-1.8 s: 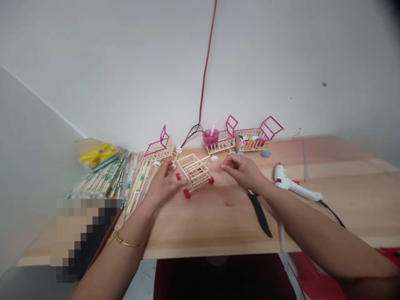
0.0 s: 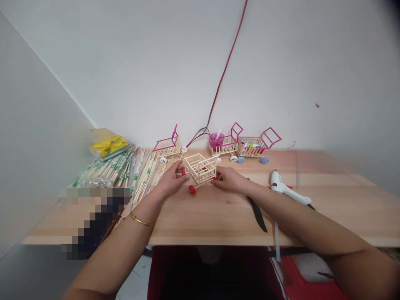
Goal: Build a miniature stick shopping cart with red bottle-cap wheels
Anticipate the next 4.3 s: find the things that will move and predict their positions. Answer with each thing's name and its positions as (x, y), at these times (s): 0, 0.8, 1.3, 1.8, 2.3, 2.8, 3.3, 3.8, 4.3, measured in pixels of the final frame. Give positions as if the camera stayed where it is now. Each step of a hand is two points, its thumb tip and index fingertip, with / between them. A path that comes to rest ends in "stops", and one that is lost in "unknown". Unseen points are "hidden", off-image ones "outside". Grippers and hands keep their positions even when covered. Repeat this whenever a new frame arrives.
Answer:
white hot glue gun: (284, 187) (284, 187) (284, 187) (284, 187) (288, 184) (283, 184) (300, 173) (266, 185) (268, 173)
dark green-handled pliers: (257, 212) (257, 212) (257, 212) (257, 212) (257, 212) (257, 212) (257, 212) (258, 199) (260, 184)
left hand: (190, 176)/(184, 162) (189, 187)/(185, 165) (187, 190)/(184, 167) (187, 185)/(182, 165) (187, 182)/(181, 166) (187, 182)/(181, 168) stops
right hand: (214, 182)/(211, 177) (210, 177)/(205, 178) (221, 175)/(218, 172) (271, 173)/(276, 177) (284, 198)/(281, 197) (292, 192)/(290, 188) (302, 182)/(295, 188) (270, 195)/(269, 195) (273, 184)/(270, 183)

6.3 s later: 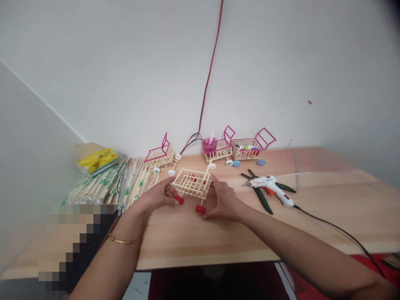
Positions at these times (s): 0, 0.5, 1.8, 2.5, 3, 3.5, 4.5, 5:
stick cart with red wheels: (193, 184) (195, 178) stops
left hand: (179, 207)/(177, 178) (183, 206)/(181, 182) (218, 203)/(215, 199) (172, 173)/(177, 185) (179, 173)/(168, 155) (193, 191)/(176, 156) (193, 191)/(179, 159) (193, 191)/(180, 159)
right hand: (204, 218)/(209, 175) (208, 202)/(215, 166) (216, 190)/(214, 205) (226, 191)/(215, 195) (220, 142)/(217, 142) (211, 135)/(214, 136) (214, 128)/(214, 129) (213, 136)/(214, 135)

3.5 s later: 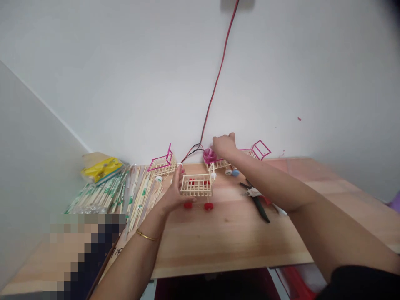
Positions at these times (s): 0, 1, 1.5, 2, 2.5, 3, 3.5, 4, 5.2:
pink and white paintbrush: (211, 148) (215, 144) (213, 148) (215, 149) (227, 144) (239, 170) (232, 170) (231, 172) (229, 172)
left hand: (197, 200)/(179, 165) (196, 200)/(182, 168) (196, 200)/(182, 168) (196, 199)/(182, 168) (197, 198)/(183, 169) (196, 199)/(185, 171) stops
right hand: (212, 146)/(215, 146) (215, 140)/(215, 140) (214, 147)/(214, 145) (215, 147)/(216, 146) (234, 145)/(234, 143) (246, 168)/(244, 168) (236, 170)/(234, 168) stops

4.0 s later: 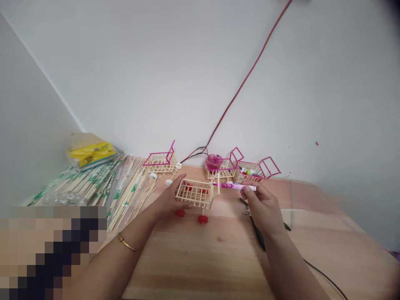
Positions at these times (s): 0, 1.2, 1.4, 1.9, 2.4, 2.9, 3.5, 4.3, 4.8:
pink and white paintbrush: (236, 187) (233, 186) (234, 183) (237, 194) (261, 178) (222, 168) (220, 172) (218, 173) (216, 169)
right hand: (244, 188)/(241, 184) (241, 188)/(240, 184) (241, 185)/(239, 181) (244, 193)/(242, 191) (270, 177)/(264, 176) (222, 166)/(221, 167) (222, 169)/(219, 172) (218, 171)/(218, 174) (215, 168)/(217, 170)

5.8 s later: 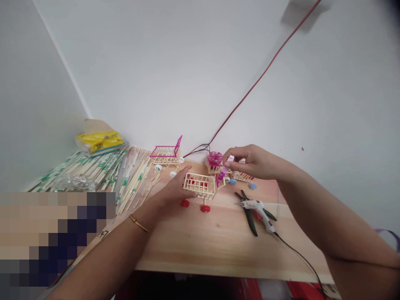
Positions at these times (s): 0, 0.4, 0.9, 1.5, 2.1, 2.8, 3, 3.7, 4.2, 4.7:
pink and white paintbrush: (225, 168) (221, 161) (222, 160) (241, 156) (237, 176) (236, 175) (234, 177) (232, 178) (233, 179) (228, 186)
right hand: (224, 166)/(223, 169) (222, 158)/(221, 161) (222, 157)/(221, 160) (247, 152)/(244, 155) (247, 174)/(241, 173) (247, 175)/(239, 176) (242, 176)/(237, 179) (237, 179)/(235, 181) (239, 180)/(237, 182) (237, 183)/(234, 187)

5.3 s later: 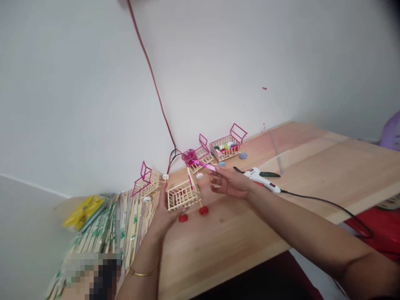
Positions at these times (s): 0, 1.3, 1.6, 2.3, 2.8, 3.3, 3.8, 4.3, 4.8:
pink and white paintbrush: (204, 164) (212, 168) (207, 165) (206, 166) (197, 171) (196, 177) (195, 176) (193, 177) (190, 182)
left hand: (185, 207)/(167, 183) (174, 205)/(170, 188) (170, 204)/(175, 204) (169, 195)/(166, 181) (171, 197)/(168, 181) (172, 198)/(171, 181) stops
right hand: (214, 167)/(212, 169) (219, 176)/(214, 175) (212, 169)/(209, 169) (208, 167)/(208, 162) (202, 174)/(197, 171) (201, 179)/(195, 177) (200, 179)/(194, 177) (199, 179)/(192, 179) (195, 183)/(188, 183)

